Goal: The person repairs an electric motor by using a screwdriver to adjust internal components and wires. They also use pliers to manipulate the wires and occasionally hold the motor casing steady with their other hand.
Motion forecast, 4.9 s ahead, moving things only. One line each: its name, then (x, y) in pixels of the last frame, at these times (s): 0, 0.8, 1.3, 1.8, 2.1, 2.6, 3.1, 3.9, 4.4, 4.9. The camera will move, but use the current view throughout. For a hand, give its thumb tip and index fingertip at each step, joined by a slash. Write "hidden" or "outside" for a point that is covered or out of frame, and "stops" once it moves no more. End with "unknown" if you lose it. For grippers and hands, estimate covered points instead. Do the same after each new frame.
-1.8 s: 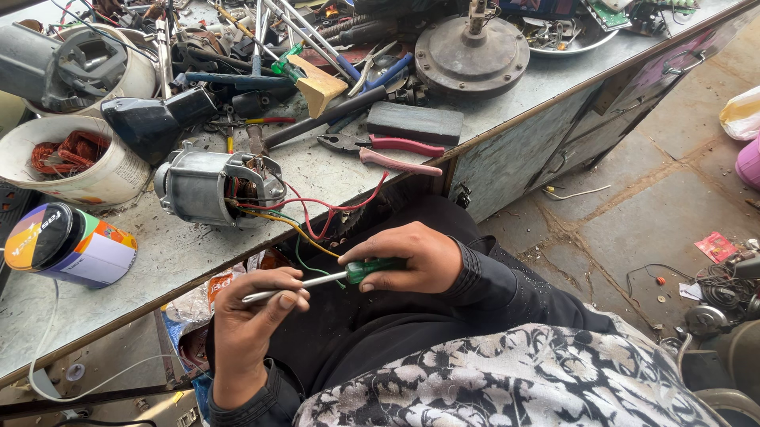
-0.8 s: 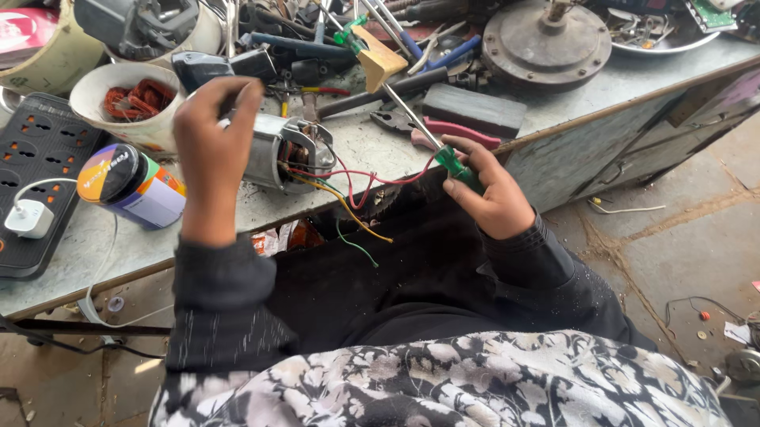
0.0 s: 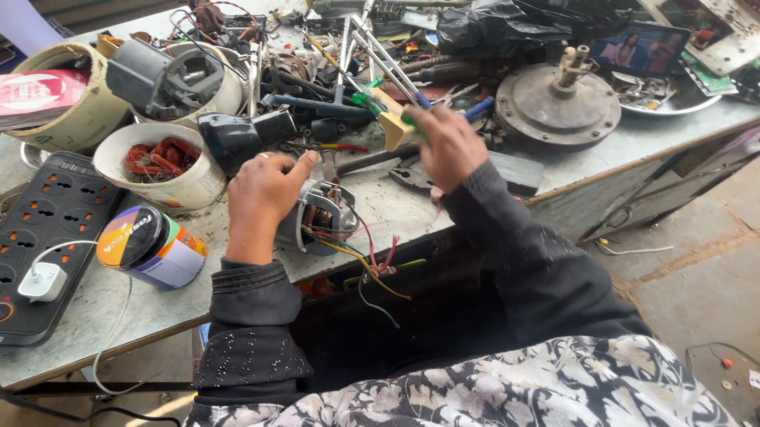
small green screwdriver with yellow collar: hidden hidden hidden (382, 13) (368, 100) (401, 214) (391, 227) (395, 249) (388, 265) (384, 268)
left hand: (314, 155)/(295, 174) (310, 158)/(293, 177) (309, 158)/(294, 178) (308, 157)/(290, 177) (307, 156)/(290, 173) (318, 157)/(296, 171) (330, 175)/(306, 182) (326, 167)/(306, 180) (325, 165)/(310, 181) (325, 165)/(314, 177)
right hand: (422, 141)/(409, 112) (374, 90)/(363, 78) (357, 92)/(347, 83) (374, 21)/(382, 8) (403, 121)/(386, 105) (417, 223)/(396, 212) (403, 235)/(389, 229) (406, 256)/(386, 245) (399, 273)/(380, 266) (396, 276)/(377, 269)

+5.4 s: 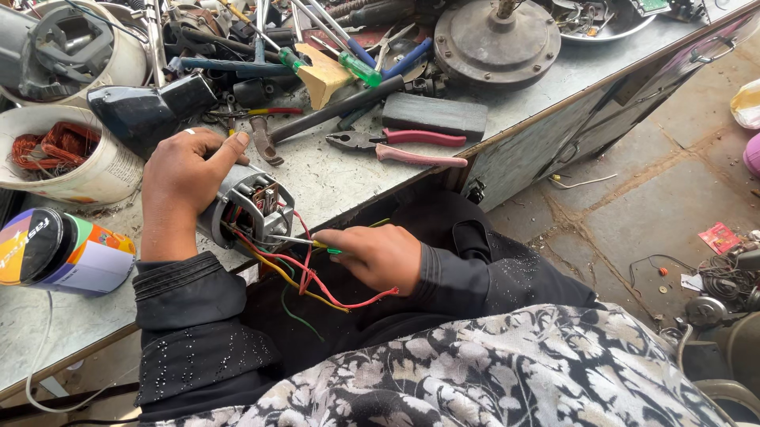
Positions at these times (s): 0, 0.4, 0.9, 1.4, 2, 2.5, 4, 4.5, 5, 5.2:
small green screwdriver with yellow collar: (324, 247) (323, 251) (332, 242) (331, 240) (331, 241) (330, 246) (340, 232) (338, 238) (333, 245) (340, 229)
right hand: (338, 261)/(318, 234) (334, 265)/(311, 237) (343, 257)/(321, 227) (350, 257)/(316, 226) (350, 257)/(316, 226) (348, 261)/(315, 231) (357, 248)/(327, 219) (354, 253)/(327, 226) (355, 261)/(319, 229) (352, 246)/(327, 213)

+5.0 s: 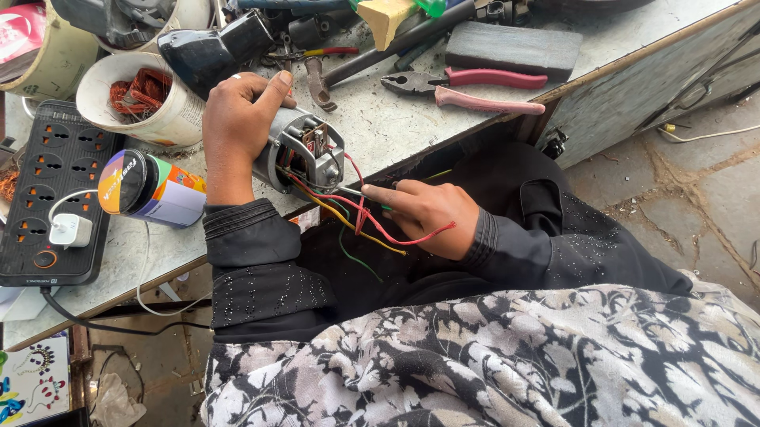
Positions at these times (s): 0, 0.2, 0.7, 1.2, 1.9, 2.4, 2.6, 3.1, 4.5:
small green screwdriver with yellow collar: (379, 202) (386, 185) (357, 227) (383, 197) (382, 254) (407, 169) (391, 186) (382, 200) (398, 242)
right hand: (401, 219)/(365, 184) (397, 203)/(371, 168) (384, 237)/(348, 211) (393, 214)/(364, 181) (400, 260)/(371, 248) (408, 186)/(392, 148) (402, 207)/(377, 170) (395, 216)/(367, 185) (419, 248)/(377, 240)

